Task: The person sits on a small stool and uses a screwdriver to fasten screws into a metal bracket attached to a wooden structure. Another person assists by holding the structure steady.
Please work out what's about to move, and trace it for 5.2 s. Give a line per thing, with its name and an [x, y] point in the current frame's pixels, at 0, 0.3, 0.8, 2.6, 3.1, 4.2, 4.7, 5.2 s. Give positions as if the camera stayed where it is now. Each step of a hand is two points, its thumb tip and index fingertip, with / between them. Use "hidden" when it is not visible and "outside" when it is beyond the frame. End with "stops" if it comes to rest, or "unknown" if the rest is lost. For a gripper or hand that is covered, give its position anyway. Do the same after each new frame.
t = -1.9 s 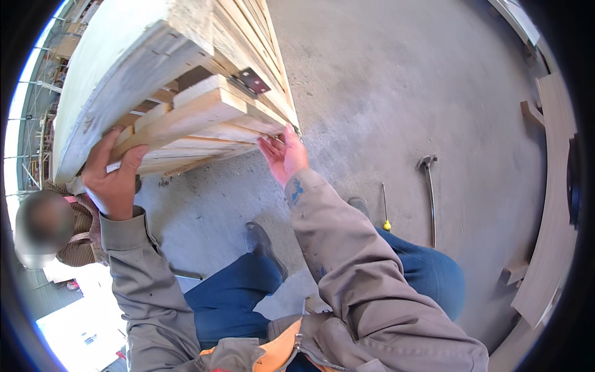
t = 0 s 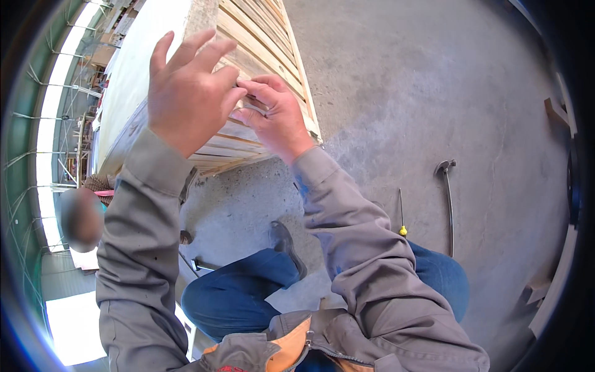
yellow-handled screwdriver: [403, 222] [403, 222] [403, 222] [413, 205] [423, 203] hidden hidden [392, 339]
small dark screws: hidden hidden hidden hidden hidden hidden [230, 216] [271, 203]
left hand: [234, 89]/[234, 70] [232, 79]/[227, 78] [218, 99]/[234, 73] [222, 197]/[217, 177] [220, 247]/[217, 245] [235, 208]/[237, 210] [239, 217]/[237, 216] [277, 211]/[275, 209]
right hand: [236, 116]/[239, 85] [244, 120]/[242, 88] [247, 118]/[242, 87] [411, 220]/[418, 211] [453, 206]/[450, 189] [476, 282]/[487, 282] [406, 347]/[413, 346] [350, 342]/[356, 344]

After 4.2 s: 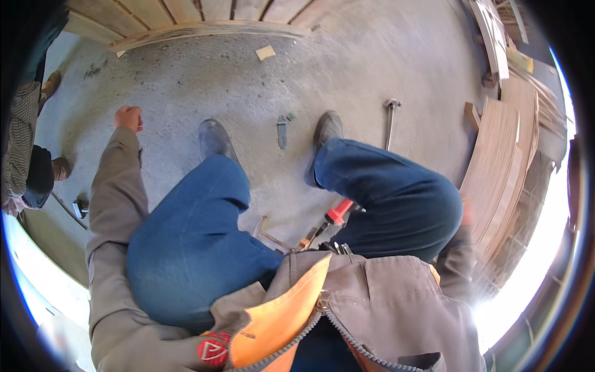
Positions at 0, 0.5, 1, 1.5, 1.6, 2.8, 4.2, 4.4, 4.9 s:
yellow-handled screwdriver: hidden hidden [333, 265] [363, 298] [388, 292] hidden [432, 101] [431, 106] [441, 67]
small folding stool: [274, 238] [274, 238] [274, 238] [376, 282] [396, 279] outside [423, 78] [406, 77] [419, 73]
small dark screws: hidden [177, 103] [284, 86] [482, 102] [511, 105] [518, 143] [435, 100] [458, 75] hidden
left hand: [141, 106]/[142, 109] [191, 106]/[187, 104] [288, 100]/[285, 96] [473, 121]/[470, 112] [500, 125]/[499, 117] [516, 131]/[516, 132] [425, 80]/[422, 77] [448, 52]/[444, 47] [470, 30]/[461, 26]
right hand: [446, 202]/[453, 203] [362, 263]/[367, 262] [313, 269]/[317, 270] [361, 306]/[361, 304] [383, 301]/[382, 301] outside [431, 110]/[425, 103] [430, 118]/[424, 109] [407, 69]/[400, 59]

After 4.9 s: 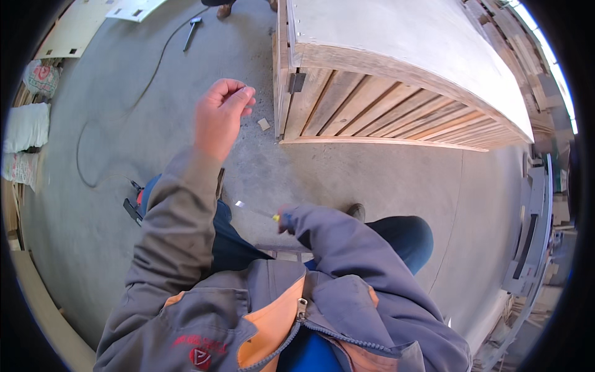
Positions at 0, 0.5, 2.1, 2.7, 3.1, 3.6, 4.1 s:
yellow-handled screwdriver: [272, 217] [373, 162] [339, 88] [350, 99] [340, 99] [335, 101] [336, 102]
slatted wooden door panel: [280, 65] [280, 65] [280, 65] [278, 53] [281, 46] [278, 59] [277, 60]
left hand: [248, 92]/[250, 92] [278, 91]/[277, 86] [298, 81]/[300, 78] [304, 86]/[284, 67] [297, 86]/[281, 66] [294, 84]/[288, 70] [294, 84]/[288, 69]
right hand: [280, 234]/[288, 228] [342, 155]/[345, 156] [309, 84]/[315, 83] [319, 92]/[324, 91] [312, 92]/[316, 92] [309, 94]/[312, 92] [308, 93]/[311, 89]

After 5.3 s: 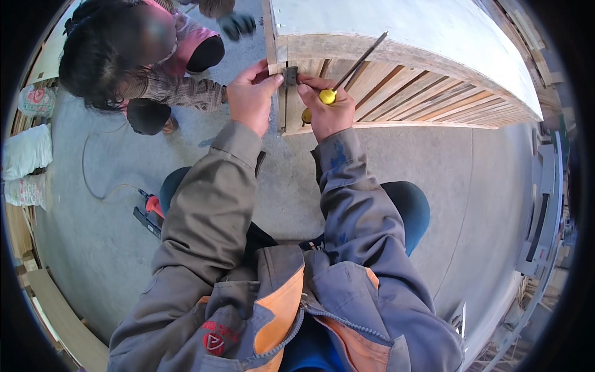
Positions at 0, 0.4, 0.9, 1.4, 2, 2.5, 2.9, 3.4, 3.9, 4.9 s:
yellow-handled screwdriver: [332, 92] [332, 95] [325, 90] [319, 82] [316, 81] [318, 79] [321, 76] [316, 78] [321, 89] [310, 150]
slatted wooden door panel: [271, 48] [268, 49] [270, 46] [270, 44] [271, 47] [270, 43] [270, 49] [273, 66] [272, 46] [269, 35]
left hand: [280, 77]/[273, 59] [279, 76]/[273, 59] [279, 75]/[275, 59] [280, 75]/[277, 59] [278, 75]/[271, 57] [282, 80]/[282, 78] [288, 77]/[288, 76] [290, 72]/[288, 67] [292, 72]/[292, 72] [291, 70]/[289, 68]
right hand: [301, 86]/[304, 81] [303, 90]/[308, 89] [295, 88]/[302, 86] [293, 80]/[300, 76] [292, 78]/[299, 75] [294, 79]/[301, 77] [291, 77]/[301, 73] [288, 77]/[294, 72] [294, 84]/[301, 75] [307, 184]/[315, 146]

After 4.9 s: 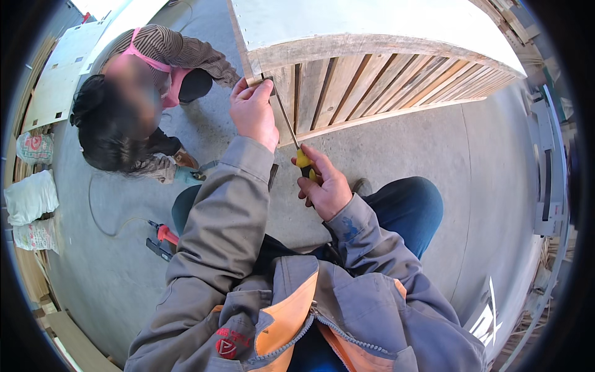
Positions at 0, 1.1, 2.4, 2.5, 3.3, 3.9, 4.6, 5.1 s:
yellow-handled screwdriver: [299, 152] [295, 156] [293, 158] [293, 156] [324, 194] [312, 188] [317, 185] [313, 188]
slatted wooden door panel: [244, 54] [244, 62] [245, 59] [247, 58] [269, 121] [269, 121] [269, 115] [250, 67]
left hand: [268, 82]/[266, 80] [266, 81]/[258, 71] [269, 81]/[257, 73] [268, 81]/[257, 74] [247, 87]/[250, 82] [270, 166]/[266, 162] [279, 150]/[274, 150] [270, 164]/[268, 165]
right hand: [303, 183]/[304, 147] [299, 185]/[296, 152] [295, 181]/[293, 155] [296, 179]/[294, 154] [324, 202]/[324, 196] [310, 196]/[313, 191] [314, 193]/[319, 189] [310, 197]/[314, 191]

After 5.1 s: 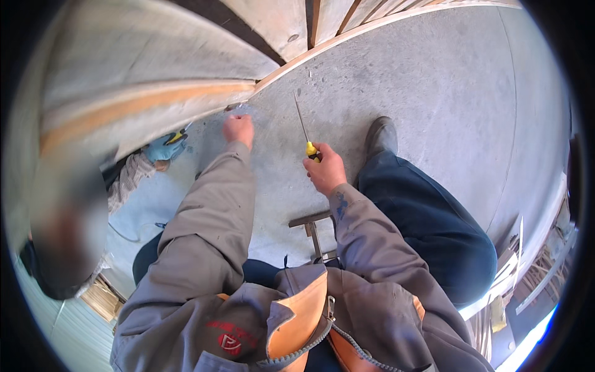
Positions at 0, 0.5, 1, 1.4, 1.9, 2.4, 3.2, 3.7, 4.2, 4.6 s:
yellow-handled screwdriver: [310, 145] [286, 169] [293, 247] [283, 249] [279, 261] [235, 232] [227, 219] [221, 217] [220, 220] [217, 223]
small dark screws: hidden hidden [173, 174] [153, 176] [159, 189] [143, 130] [150, 107] [143, 107] [144, 95] [142, 94]
left hand: [248, 116]/[247, 117] [202, 124]/[205, 120] [157, 179]/[165, 172] [148, 181]/[157, 176] [151, 190]/[164, 190] [138, 130]/[146, 130] [145, 110]/[150, 109] [128, 119]/[144, 111] [128, 105]/[145, 104] [126, 103]/[142, 104]
right hand: [308, 161]/[314, 147] [300, 199]/[298, 166] [307, 270]/[305, 243] [300, 274]/[297, 245] [302, 284]/[292, 260] [249, 263]/[253, 231] [238, 249]/[241, 218] [234, 248]/[238, 215] [231, 252]/[235, 221] [229, 256]/[235, 222]

